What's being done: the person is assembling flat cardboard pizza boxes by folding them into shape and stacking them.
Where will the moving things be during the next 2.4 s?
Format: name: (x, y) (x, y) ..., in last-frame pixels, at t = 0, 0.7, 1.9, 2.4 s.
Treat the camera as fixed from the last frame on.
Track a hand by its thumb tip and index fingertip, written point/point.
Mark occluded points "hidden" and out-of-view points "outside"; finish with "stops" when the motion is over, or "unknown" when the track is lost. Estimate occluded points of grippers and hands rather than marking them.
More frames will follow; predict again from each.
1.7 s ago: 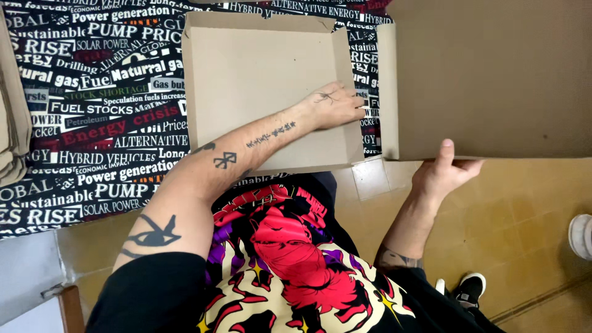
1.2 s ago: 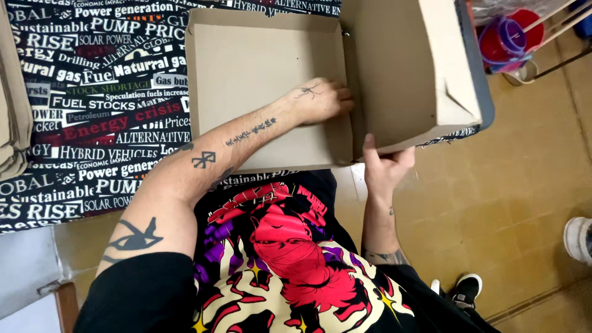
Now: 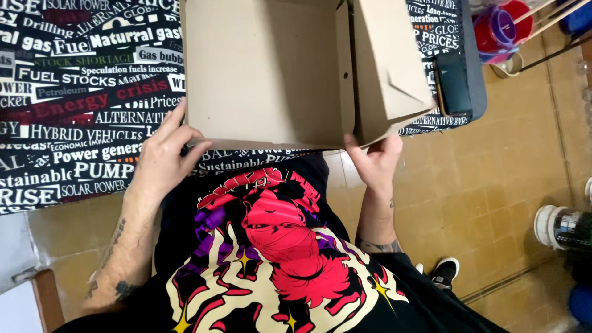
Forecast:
brown cardboard pizza box: (301, 72) (272, 72) (269, 70) (282, 72)
left hand: (210, 143)/(202, 138) (205, 161)/(185, 100) (200, 174)/(187, 109) (219, 149)/(214, 100)
right hand: (349, 137)/(365, 120) (283, 149)/(279, 119) (354, 125)/(380, 101) (344, 136)/(355, 110)

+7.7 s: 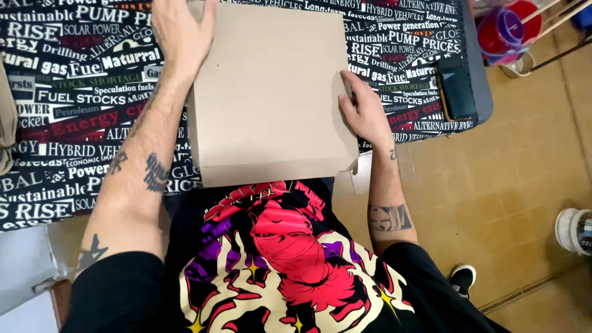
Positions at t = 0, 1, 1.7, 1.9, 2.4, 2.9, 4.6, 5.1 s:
brown cardboard pizza box: (273, 93) (286, 96) (285, 94) (284, 91) (283, 91) (284, 100) outside hidden
right hand: (344, 97)/(345, 73) (335, 175)/(342, 146) (362, 175)/(359, 150) (360, 167)/(362, 146) (357, 170)/(365, 151) (354, 162)/(351, 150) outside (309, 91)/(318, 52)

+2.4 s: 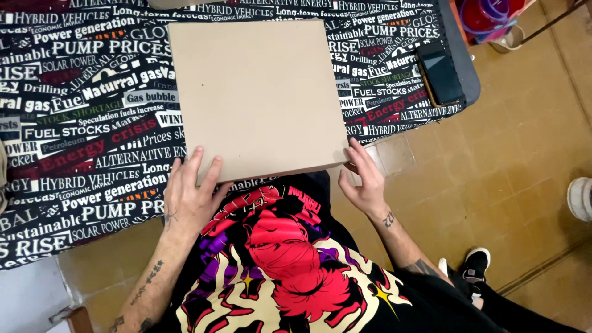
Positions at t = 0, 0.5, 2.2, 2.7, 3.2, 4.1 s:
brown cardboard pizza box: (257, 98) (261, 106) outside hidden hidden hidden
left hand: (232, 178)/(219, 158) (237, 187)/(229, 169) unknown
right hand: (343, 167)/(348, 147) (340, 159)/(336, 147) outside (280, 96)/(281, 55) (286, 126)/(286, 99) (282, 127)/(281, 99)

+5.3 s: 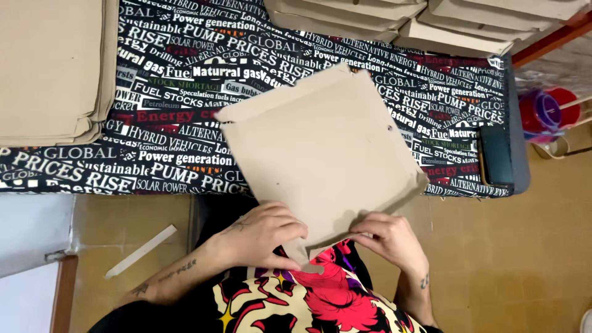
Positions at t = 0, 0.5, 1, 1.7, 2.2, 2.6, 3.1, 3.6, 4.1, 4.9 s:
cardboard pizza box lid with hole: (319, 159) (347, 114) (352, 111) (339, 116) (323, 126) (324, 119) (320, 116) (328, 115) stops
left hand: (302, 270)/(304, 235) (290, 185)/(286, 183) (291, 180)/(291, 179) (273, 179)/(286, 168) (206, 165)/(213, 155) (228, 171)/(229, 169) (231, 171)/(232, 171) (253, 178)/(254, 166) (250, 183)/(249, 179) (249, 183)/(247, 178)
right hand: (349, 233)/(349, 231) (334, 185)/(336, 180) (329, 183)/(329, 179) (324, 196)/(329, 191) (379, 176)/(383, 186) (376, 175)/(384, 164) (336, 194)/(326, 190) (353, 191)/(351, 182) (393, 78)/(397, 86) (408, 71)/(391, 66)

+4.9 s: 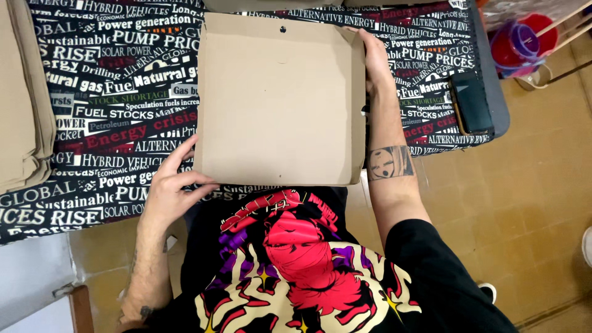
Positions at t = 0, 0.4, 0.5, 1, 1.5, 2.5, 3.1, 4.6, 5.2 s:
cardboard pizza box lid with hole: (281, 100) (284, 106) (284, 106) (280, 107) (280, 110) (323, 93) (338, 81) (360, 81) (360, 81)
cardboard pizza box base: (18, 93) (18, 93) (18, 93) (18, 93) (18, 93) (18, 93) outside (152, 127) (140, 151)
left hand: (216, 186)/(213, 182) (216, 186)/(214, 178) (216, 186)/(214, 178) (216, 185)/(213, 177) (215, 188)/(211, 179) (277, 172)/(267, 168) (50, 121)/(20, 118) (169, 227)/(145, 195) (55, 198)/(45, 170)
right hand: (360, 32)/(342, 30) (360, 26)/(348, 39) (363, 24)/(356, 43) (372, 23)/(346, 45) (362, 27)/(347, 53) (434, 72)/(425, 64) (303, 157)/(307, 145) (225, 188)/(228, 177) (258, 173)/(269, 170)

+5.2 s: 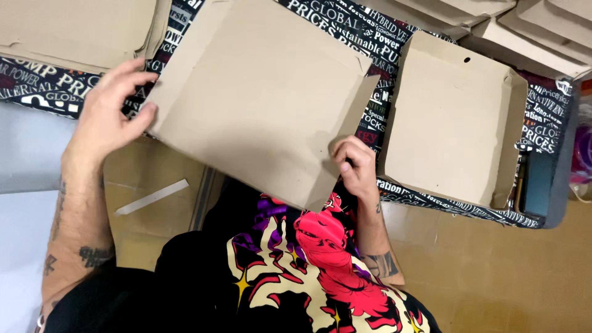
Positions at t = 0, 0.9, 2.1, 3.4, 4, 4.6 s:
cardboard pizza box lid with hole: (453, 120) (453, 120) (453, 120) (453, 120) (458, 123) (496, 134)
cardboard pizza box base: (264, 97) (255, 118) (258, 129) (285, 83) (296, 99) (316, 86)
left hand: (150, 103)/(154, 74) (168, 8)/(175, 10) (183, 49)/(179, 41) (197, 94)/(178, 33) (193, 129)/(196, 119) (211, 131)/(211, 127)
right hand: (342, 163)/(341, 164) (337, 140)/(339, 149) (351, 140)/(348, 128) (465, 197)/(476, 198) (487, 200)/(466, 207) (523, 218)/(527, 234)

